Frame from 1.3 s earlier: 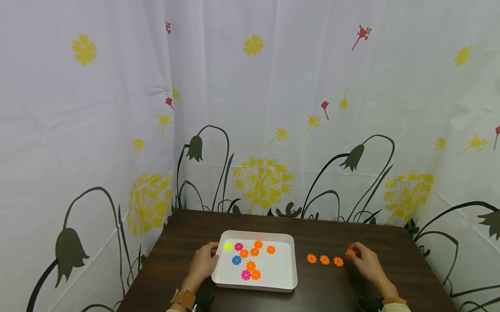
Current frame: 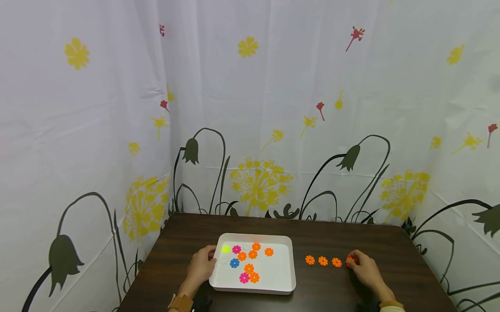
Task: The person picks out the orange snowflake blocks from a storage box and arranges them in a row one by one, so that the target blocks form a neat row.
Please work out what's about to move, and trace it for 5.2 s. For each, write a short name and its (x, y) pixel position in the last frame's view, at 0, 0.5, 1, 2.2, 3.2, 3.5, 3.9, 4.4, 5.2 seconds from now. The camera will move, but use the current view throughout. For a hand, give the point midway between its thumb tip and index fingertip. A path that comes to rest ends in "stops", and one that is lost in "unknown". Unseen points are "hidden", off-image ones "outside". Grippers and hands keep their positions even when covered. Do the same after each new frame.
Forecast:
right hand: (336, 258) (336, 258) (337, 256) (308, 236) (283, 238) (277, 236) (270, 237) (263, 239) (256, 245)

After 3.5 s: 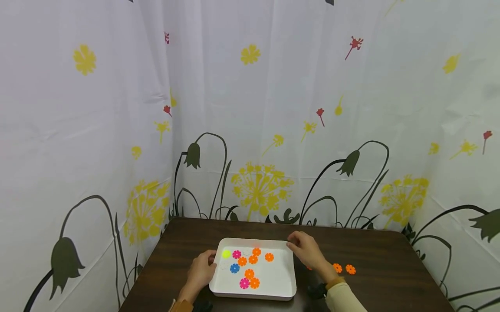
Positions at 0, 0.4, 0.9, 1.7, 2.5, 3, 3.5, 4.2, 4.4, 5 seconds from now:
orange snowflake block: (269, 257) (269, 257) (269, 257) (269, 257) (269, 256) (269, 257) (269, 257) (270, 252) (272, 249) (290, 244)
right hand: (278, 240) (271, 241) (263, 243) (256, 249) (258, 254) (258, 256) (259, 257) (258, 254) (260, 249) (277, 242)

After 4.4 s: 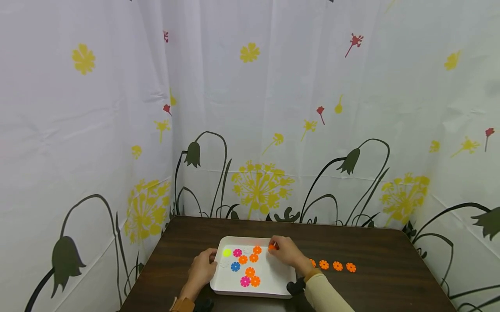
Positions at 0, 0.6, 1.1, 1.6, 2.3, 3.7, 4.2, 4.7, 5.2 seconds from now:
orange snowflake block: (272, 247) (290, 242) (310, 245) (329, 246) (348, 251) (365, 265) (364, 265) (363, 267) (364, 270)
right hand: (260, 247) (278, 241) (296, 243) (316, 243) (334, 249) (351, 260) stops

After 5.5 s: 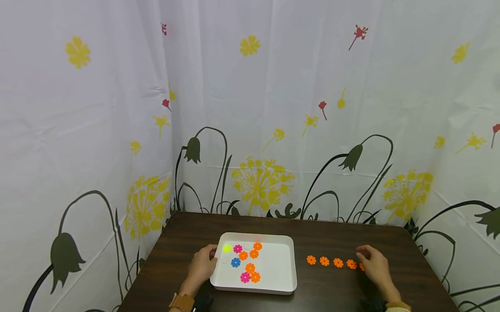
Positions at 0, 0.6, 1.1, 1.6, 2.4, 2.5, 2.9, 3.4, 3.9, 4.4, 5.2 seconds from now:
right hand: (345, 249) (324, 242) (307, 238) (290, 235) (270, 240) (267, 241) (256, 250) (247, 264) (245, 274) (246, 277) (246, 278)

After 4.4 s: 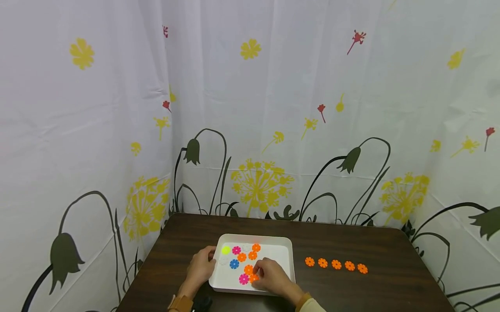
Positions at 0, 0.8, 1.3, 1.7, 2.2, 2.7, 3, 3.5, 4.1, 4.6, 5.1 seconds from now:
orange snowflake block: (253, 277) (256, 277) (268, 264) (278, 255) (290, 252) (304, 256) (309, 264) (311, 270) (311, 273) stops
right hand: (244, 278) (245, 279) (254, 265) (264, 255) (276, 249) (289, 254) (293, 262) (297, 270) (297, 271) (301, 263) (294, 250)

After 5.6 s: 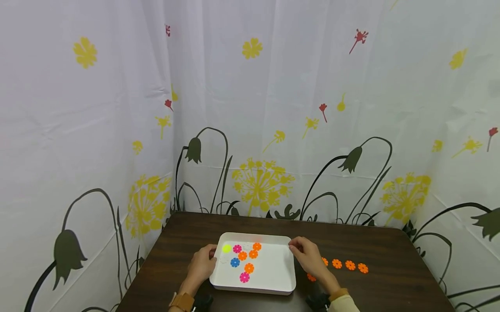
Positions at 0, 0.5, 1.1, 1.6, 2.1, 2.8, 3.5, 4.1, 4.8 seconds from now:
orange snowflake block: (249, 268) (249, 268) (249, 268) (249, 268) (249, 268) (249, 267) (251, 268) (257, 260) (277, 253)
right hand: (280, 244) (269, 244) (254, 243) (241, 250) (238, 259) (238, 268) (239, 269) (244, 261) (264, 252)

